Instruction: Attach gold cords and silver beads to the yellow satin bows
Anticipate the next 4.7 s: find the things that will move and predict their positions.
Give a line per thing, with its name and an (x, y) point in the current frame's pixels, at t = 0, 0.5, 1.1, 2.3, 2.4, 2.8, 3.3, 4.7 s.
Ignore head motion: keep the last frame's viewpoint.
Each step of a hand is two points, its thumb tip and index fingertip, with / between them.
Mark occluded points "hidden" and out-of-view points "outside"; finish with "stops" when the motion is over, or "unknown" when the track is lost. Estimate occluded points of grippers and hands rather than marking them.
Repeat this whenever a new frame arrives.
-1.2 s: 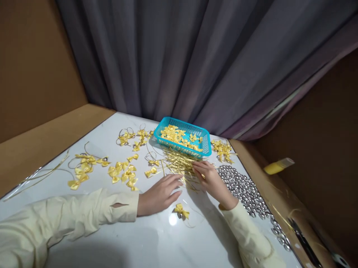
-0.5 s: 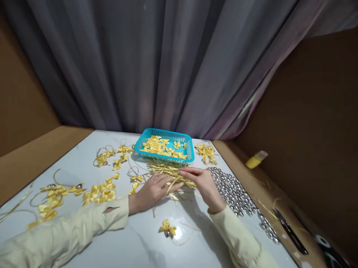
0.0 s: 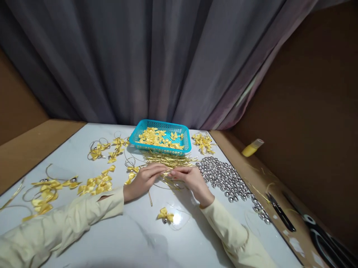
thin gold cord: (167, 173) (168, 182) (167, 181) (168, 185) (168, 184) (167, 184) (168, 185) (170, 208)
left hand: (162, 172)/(169, 171) (165, 171)/(167, 165) (165, 170)/(166, 164) (171, 191)/(168, 200) (170, 192)/(169, 198) (171, 191)/(166, 201) (171, 191)/(168, 198) (171, 208)/(169, 210)
right hand: (170, 172)/(170, 172) (173, 183)/(172, 183) (173, 183)/(172, 186) (173, 191)/(167, 175) (172, 193)/(167, 180) (171, 192)/(166, 182) (171, 191)/(165, 185) (172, 210)/(171, 212)

